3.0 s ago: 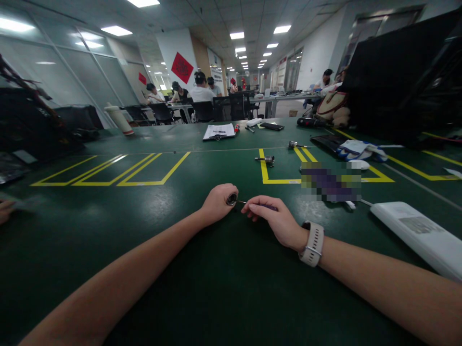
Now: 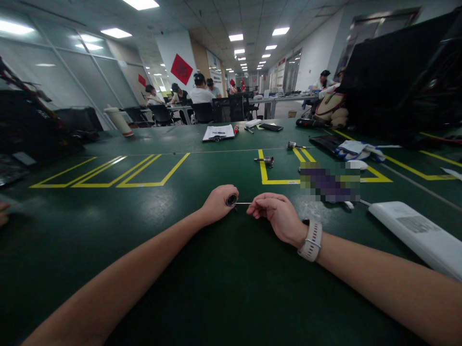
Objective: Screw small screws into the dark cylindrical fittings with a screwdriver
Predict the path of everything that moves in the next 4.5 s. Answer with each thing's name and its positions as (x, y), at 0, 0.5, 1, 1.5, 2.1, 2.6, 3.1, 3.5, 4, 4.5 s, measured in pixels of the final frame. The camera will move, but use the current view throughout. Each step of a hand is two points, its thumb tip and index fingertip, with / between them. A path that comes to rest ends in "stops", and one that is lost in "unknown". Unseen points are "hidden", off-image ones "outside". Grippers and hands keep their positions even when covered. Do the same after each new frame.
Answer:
right hand: (257, 202)/(253, 205) (259, 203)/(256, 206) (256, 207)/(253, 214) (258, 204)/(256, 212) (247, 209)/(241, 215) (251, 204)/(246, 210) (251, 206)/(246, 212) (254, 201)/(251, 205) (251, 203)/(247, 208) (253, 202)/(250, 207)

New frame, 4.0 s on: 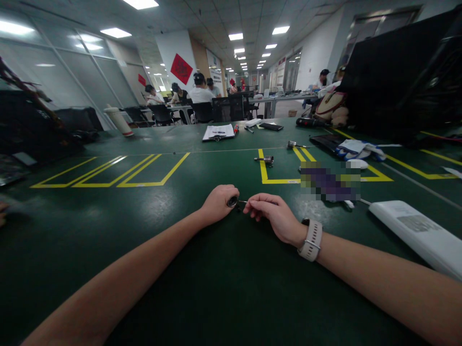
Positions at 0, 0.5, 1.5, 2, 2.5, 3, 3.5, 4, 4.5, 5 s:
dark cylindrical fitting with silver rim: (232, 201) (232, 200) (213, 178) (203, 177) (225, 207) (239, 227) (244, 235) (249, 240) (247, 245) (246, 246)
purple-handled screwdriver: (256, 204) (256, 203) (247, 204) (236, 275) (283, 235) (295, 248) (297, 280) (291, 291) (284, 297) (284, 301)
small ring-shaped screw: hidden hidden hidden hidden (263, 269) (263, 266) (263, 262) (251, 246) hidden hidden
left hand: (234, 202)/(235, 204) (234, 201)/(235, 203) (222, 178)/(216, 177) (216, 177)/(209, 174) (229, 213)/(231, 199) (242, 234)/(245, 214) (248, 242)/(250, 221) (252, 250)/(255, 228) (252, 246)/(256, 233) (254, 244)/(258, 231)
right hand: (251, 203)/(247, 208) (254, 201)/(250, 206) (241, 208)/(237, 204) (254, 302)/(233, 295) (281, 228)/(271, 240) (285, 234)/(289, 259) (282, 272)/(286, 295) (285, 306)/(272, 302) (273, 306)/(265, 302) (272, 305)/(265, 301)

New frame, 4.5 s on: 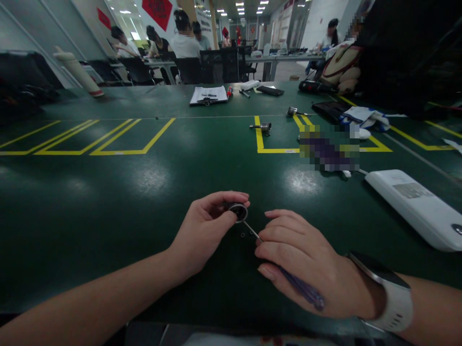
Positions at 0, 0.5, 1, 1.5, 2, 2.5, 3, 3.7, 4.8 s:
dark cylindrical fitting with silver rim: (238, 212) (237, 213) (237, 214) (235, 196) (237, 194) (239, 199) (237, 194) (236, 194) (237, 207)
purple-handled screwdriver: (276, 260) (275, 263) (273, 262) (294, 218) (289, 243) (292, 243) (284, 210) (291, 233) (276, 253)
small ring-shaped screw: hidden hidden hidden (252, 232) (253, 225) (249, 207) (249, 205) (252, 205) hidden
left hand: (243, 214)/(248, 200) (246, 211)/(250, 199) (245, 212)/(251, 204) (241, 206)/(238, 183) (242, 200)/(239, 181) (242, 203)/(241, 186) (240, 199)/(239, 183) (240, 199)/(240, 181) (241, 205)/(246, 193)
right hand: (264, 269)/(255, 266) (262, 268)/(255, 264) (262, 270)/(255, 266) (283, 204)/(285, 231) (273, 239)/(275, 257) (281, 246)/(272, 253) (273, 206)/(267, 219) (280, 236)/(274, 246) (267, 253)/(257, 255)

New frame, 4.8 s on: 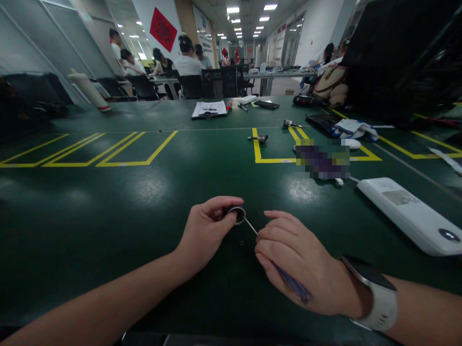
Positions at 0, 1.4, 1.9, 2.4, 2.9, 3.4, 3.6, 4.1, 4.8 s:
dark cylindrical fitting with silver rim: (236, 215) (227, 195) (231, 195) (240, 208) (243, 215) (240, 218) (240, 218) (231, 198) (219, 179)
purple-handled screwdriver: (272, 258) (279, 233) (279, 257) (280, 250) (277, 252) (276, 256) (274, 255) (282, 235) (252, 186)
small ring-shaped screw: (241, 243) (241, 243) (248, 233) (242, 210) hidden hidden hidden hidden hidden
left hand: (240, 213)/(244, 202) (236, 202)/(227, 185) (236, 201)/(231, 187) (243, 213)/(240, 197) (247, 218)/(245, 204) (243, 214)/(243, 209) (243, 214)/(243, 209) (240, 211)/(236, 188) (233, 183)/(226, 179)
right hand: (263, 257)/(255, 260) (268, 227)/(267, 250) (269, 255)/(268, 272) (274, 259)/(262, 259) (268, 254)/(258, 256) (265, 259)/(257, 261) (265, 257)/(255, 259) (273, 241)/(262, 240) (245, 188)/(244, 189)

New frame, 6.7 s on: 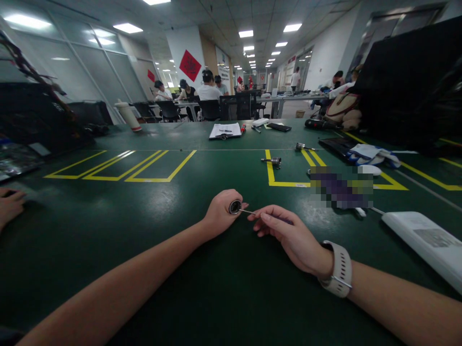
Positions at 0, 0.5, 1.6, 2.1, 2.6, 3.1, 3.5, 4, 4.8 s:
dark cylindrical fitting with silver rim: (235, 207) (235, 208) (234, 202) (223, 191) (241, 210) (241, 212) (239, 210) (240, 209) (243, 215)
purple-handled screwdriver: (265, 216) (267, 214) (290, 196) (245, 255) (273, 225) (268, 231) (273, 216) stops
left hand: (247, 205)/(238, 210) (249, 209)/(240, 212) (246, 205)/(238, 206) (230, 193)/(225, 190) (250, 214)/(244, 211) (252, 215)/(244, 216) (250, 211)/(243, 213) (248, 208)/(242, 213) (251, 216)/(245, 218)
right hand: (263, 216)/(255, 218) (265, 213)/(257, 215) (283, 194)/(281, 195) (255, 275)/(236, 271) (264, 225)/(255, 226) (260, 233)/(251, 235) (268, 213)/(261, 214) (264, 218)/(257, 217) (270, 214)/(267, 218)

